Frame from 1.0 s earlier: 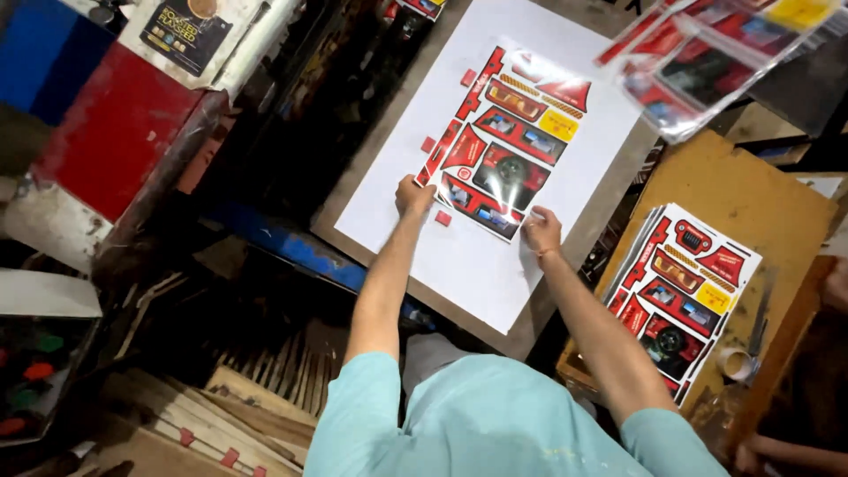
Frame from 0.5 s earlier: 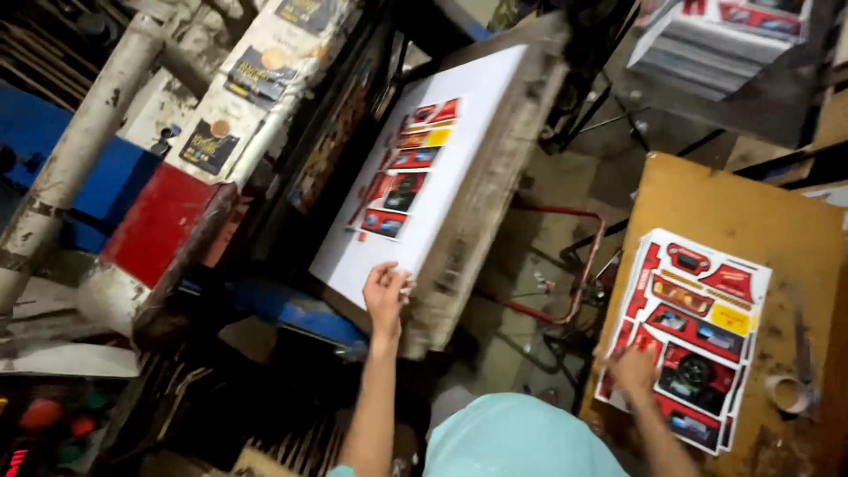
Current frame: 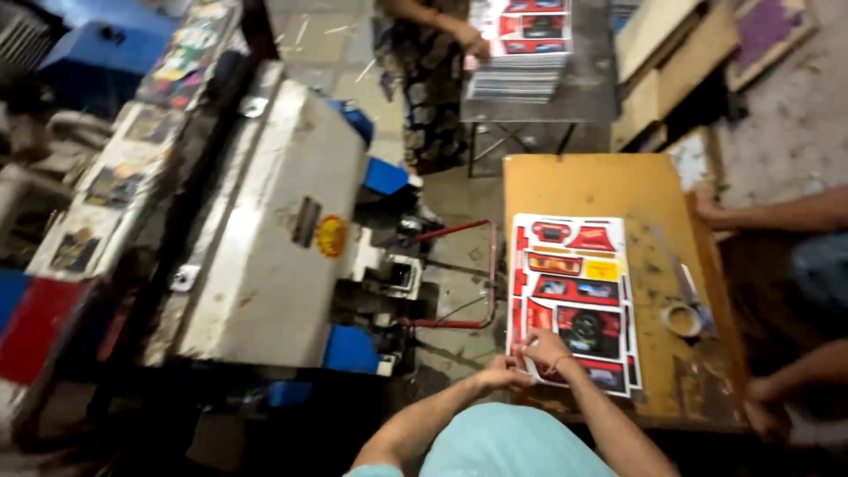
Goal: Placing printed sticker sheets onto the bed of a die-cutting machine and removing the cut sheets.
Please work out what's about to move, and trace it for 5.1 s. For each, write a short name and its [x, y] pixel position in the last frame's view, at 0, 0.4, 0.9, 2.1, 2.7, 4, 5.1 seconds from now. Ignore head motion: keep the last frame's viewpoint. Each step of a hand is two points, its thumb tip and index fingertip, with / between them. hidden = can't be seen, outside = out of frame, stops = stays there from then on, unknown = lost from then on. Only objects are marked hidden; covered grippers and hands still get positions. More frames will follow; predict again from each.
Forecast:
red printed sticker sheet: [572, 299] [563, 287] [386, 215] hidden hidden hidden [503, 19]
red printed sticker sheet: hidden hidden [525, 269] [543, 276] [537, 275] [357, 209] hidden
red printed sticker sheet: hidden hidden hidden hidden hidden [533, 256] [534, 274]
left hand: [525, 368]/[527, 358] [548, 314]/[547, 305] [353, 289]/[348, 280] [306, 305]/[304, 298] [504, 343]/[504, 332] [322, 267]/[317, 271] [500, 346]/[498, 344]
right hand: [522, 345]/[530, 341] [604, 339]/[604, 329] [454, 287]/[445, 268] [486, 338]/[512, 331] [530, 343]/[538, 334] [406, 260]/[408, 245] [520, 325]/[519, 316]

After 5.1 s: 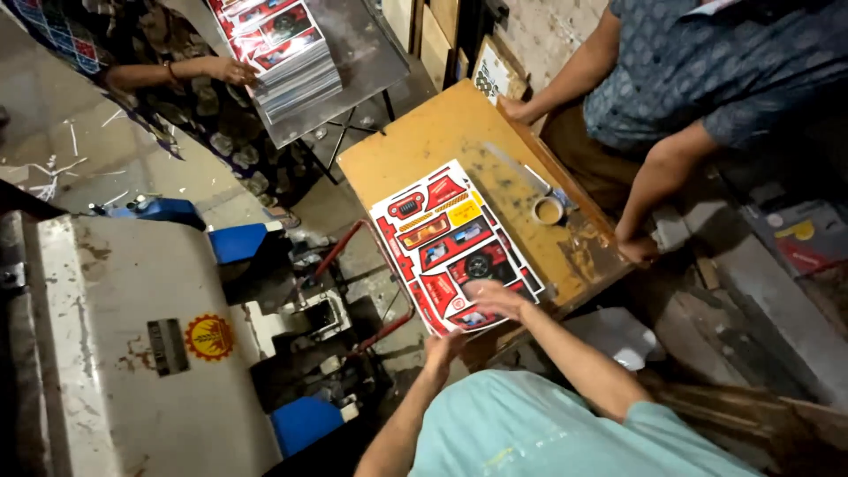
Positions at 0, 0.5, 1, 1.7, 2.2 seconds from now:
red printed sticker sheet: [453, 249] [396, 245] [234, 286] [196, 320] hidden
left hand: [465, 329]/[463, 328] [399, 304]/[394, 299] [253, 377]/[247, 379] [230, 422]/[218, 423] [412, 335]/[409, 325]
right hand: [471, 300]/[466, 290] [470, 286]/[454, 274] [326, 312]/[318, 297] [380, 284]/[386, 279] [433, 319]/[445, 303]

